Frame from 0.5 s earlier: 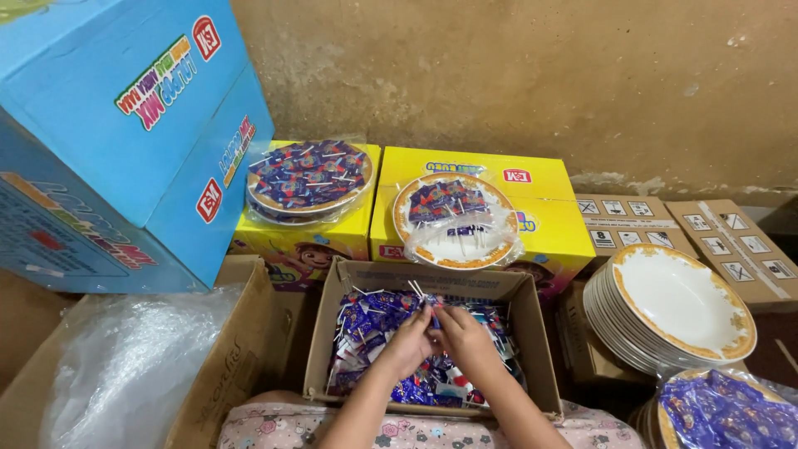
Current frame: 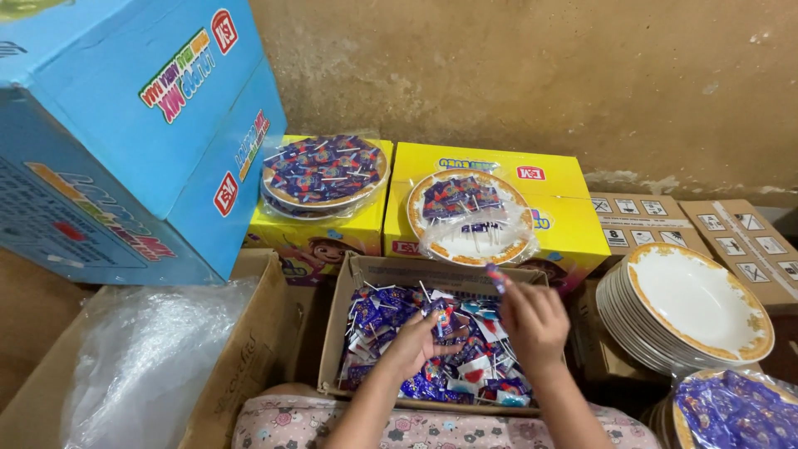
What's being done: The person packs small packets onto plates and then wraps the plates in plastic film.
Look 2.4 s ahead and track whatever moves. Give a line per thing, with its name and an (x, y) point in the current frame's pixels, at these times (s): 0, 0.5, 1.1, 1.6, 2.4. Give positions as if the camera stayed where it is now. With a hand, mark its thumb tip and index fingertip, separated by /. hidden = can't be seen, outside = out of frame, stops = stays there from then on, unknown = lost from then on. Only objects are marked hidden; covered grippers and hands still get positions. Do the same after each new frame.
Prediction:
purple lollipop packet: (495, 277) (505, 239) (505, 239) hidden hidden
purple lollipop packet: (440, 321) (434, 324) (442, 321) (497, 249) (488, 239)
left hand: (439, 312)/(428, 310) (433, 319)/(415, 311) (433, 310)/(444, 313) (423, 310)/(433, 308) (422, 322)/(430, 315)
right hand: (502, 290)/(506, 286) (516, 252)/(518, 242) (456, 338)/(444, 317) (500, 267)/(504, 251) (481, 305)/(490, 313)

